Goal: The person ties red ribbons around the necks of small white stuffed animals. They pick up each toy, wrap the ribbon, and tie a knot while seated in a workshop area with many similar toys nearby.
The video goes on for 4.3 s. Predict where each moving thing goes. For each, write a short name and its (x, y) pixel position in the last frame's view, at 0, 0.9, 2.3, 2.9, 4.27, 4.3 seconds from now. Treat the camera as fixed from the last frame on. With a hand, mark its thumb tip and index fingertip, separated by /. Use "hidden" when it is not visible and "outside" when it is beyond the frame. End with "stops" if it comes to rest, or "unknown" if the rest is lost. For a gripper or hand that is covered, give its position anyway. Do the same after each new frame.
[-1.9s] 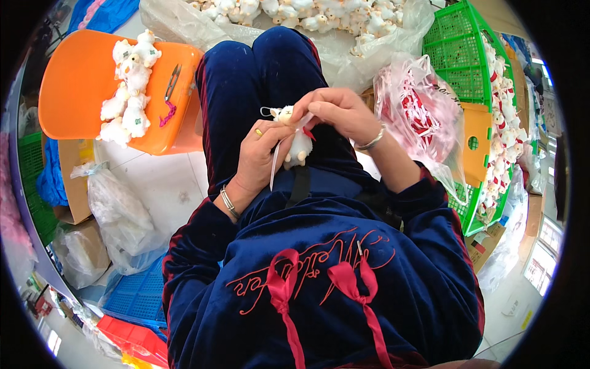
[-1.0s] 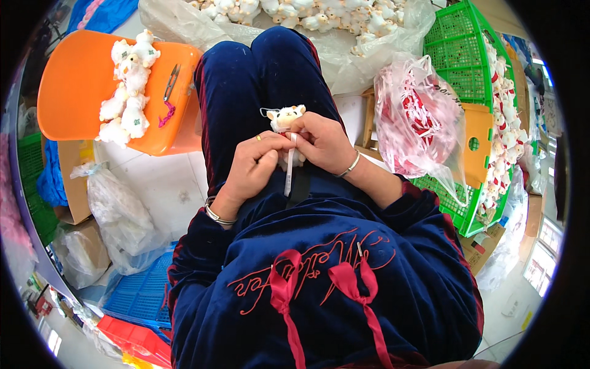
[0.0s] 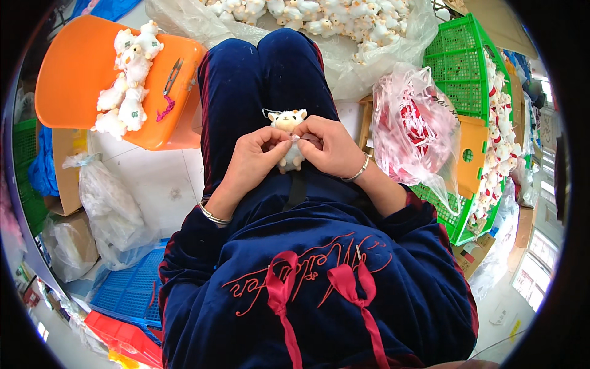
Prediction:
red cape with pale pink ribbon ties: (294, 138) (300, 132) (306, 133) stops
left hand: (289, 143)/(290, 142) (298, 139)/(300, 133) (298, 138)/(299, 137) stops
right hand: (295, 142)/(298, 139) (304, 131)/(305, 136) (363, 91)/(355, 91) (310, 123)/(309, 134) (324, 124)/(316, 136) (324, 122)/(316, 136)

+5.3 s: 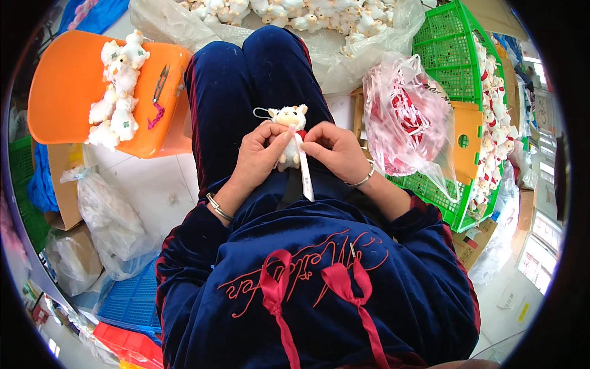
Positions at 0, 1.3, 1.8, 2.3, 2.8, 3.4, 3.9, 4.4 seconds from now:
left hand: (288, 135)/(291, 136) (292, 134)/(295, 137) (298, 144)/(299, 139) (297, 133)/(296, 132) (296, 133)/(295, 134) (293, 135)/(294, 137) (292, 140)/(292, 137) (290, 140)/(286, 140)
right hand: (303, 148)/(305, 143) (303, 129)/(303, 125) (299, 127)/(307, 127) (302, 136)/(303, 132) (302, 137)/(306, 133) (303, 141)/(304, 135) stops

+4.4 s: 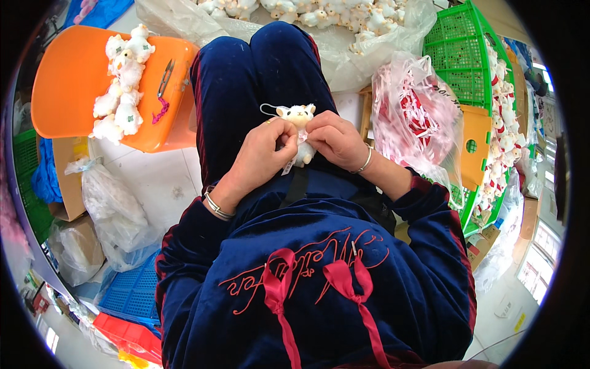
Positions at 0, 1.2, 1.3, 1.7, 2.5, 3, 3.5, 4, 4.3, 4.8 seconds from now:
red cape with pale pink ribbon ties: (301, 137) (301, 135) (306, 134) (299, 136) (304, 143) (308, 142) (289, 139) (292, 136) (290, 141) (294, 139)
left hand: (295, 138)/(291, 138) (290, 130)/(281, 140) (293, 137)/(281, 144) (291, 133)/(285, 141) (298, 148)/(288, 150) (303, 149)/(293, 149) (286, 143)/(279, 147) (288, 138)/(283, 143) (279, 137)/(282, 146) (280, 132)/(280, 145)
right hand: (308, 141)/(312, 137) (319, 117)/(315, 140) (314, 118)/(312, 135) (303, 165)/(297, 159) (306, 156)/(313, 145) (314, 143)/(312, 141) (296, 139)/(303, 138) (299, 137)/(302, 139) (300, 134)/(303, 138) (315, 124)/(306, 139)

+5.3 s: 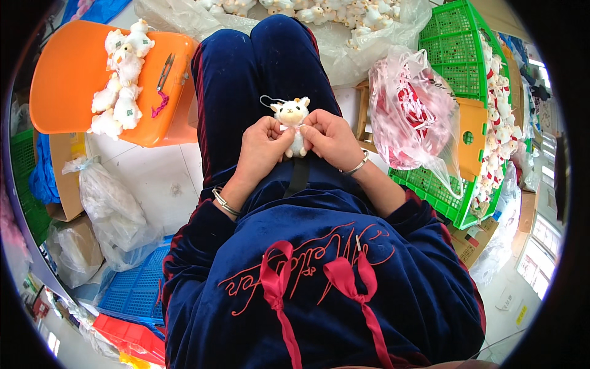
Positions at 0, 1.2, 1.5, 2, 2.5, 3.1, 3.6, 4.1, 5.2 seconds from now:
right hand: (301, 129)/(303, 132) (304, 133)/(305, 132) (304, 130)/(303, 129) (304, 132)/(301, 129) (304, 131)/(306, 130) (306, 130)/(309, 124) (308, 131)/(307, 125) (311, 131)/(310, 125) (321, 123)/(319, 130)

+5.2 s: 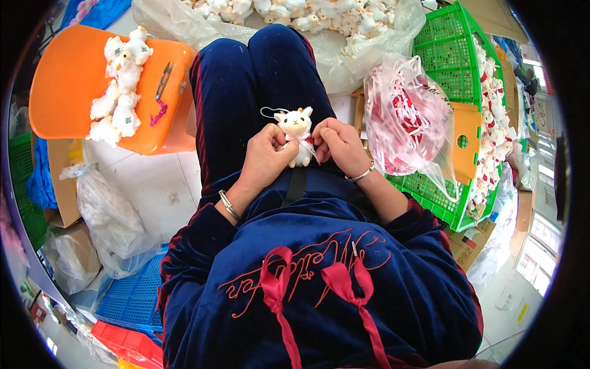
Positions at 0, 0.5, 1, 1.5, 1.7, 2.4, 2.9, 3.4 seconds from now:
small white plush animal: (297, 137) (297, 136) (296, 136) (299, 136) (299, 137) (297, 135) (293, 134) (443, 95)
left hand: (294, 142)/(282, 147) (296, 136)/(284, 147) (294, 139)/(282, 147) (294, 138)/(283, 147) (295, 137)/(284, 147) (297, 139)/(283, 146) (278, 136)/(276, 147) (290, 134)/(294, 136)
right hand: (317, 132)/(315, 138) (308, 129)/(307, 139) (308, 134)/(308, 144) (314, 123)/(313, 142) (311, 127)/(308, 141) (305, 139)/(307, 144) (300, 148)/(311, 139) (437, 109)/(432, 95)

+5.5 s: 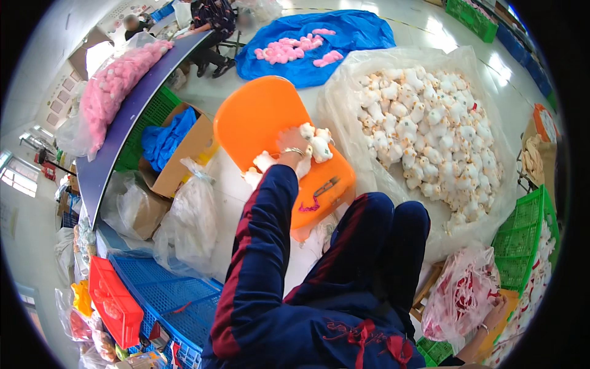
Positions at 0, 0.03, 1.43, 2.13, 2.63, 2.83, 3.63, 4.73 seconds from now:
small white plush animal: (319, 144) (319, 144) (382, 247) (380, 283) (384, 283) (384, 283) (384, 283) (376, 290)
red cape with pale pink ribbon ties: hidden hidden (425, 235) (412, 259) (405, 258) (402, 238) (395, 251) (389, 267)
left hand: (299, 139)/(290, 133) (295, 140)/(288, 135) (385, 257)/(377, 231) (363, 304)/(379, 276) (397, 259)/(399, 242) (392, 248)/(399, 243) (385, 255)/(393, 244) (372, 283)/(376, 279)
right hand: (503, 296)/(504, 290) (504, 296)/(505, 290) (374, 267)/(387, 247) (373, 308)/(364, 291) (357, 310)/(362, 304) (413, 263)/(405, 266) (401, 258)/(402, 254) (366, 302)/(376, 286)

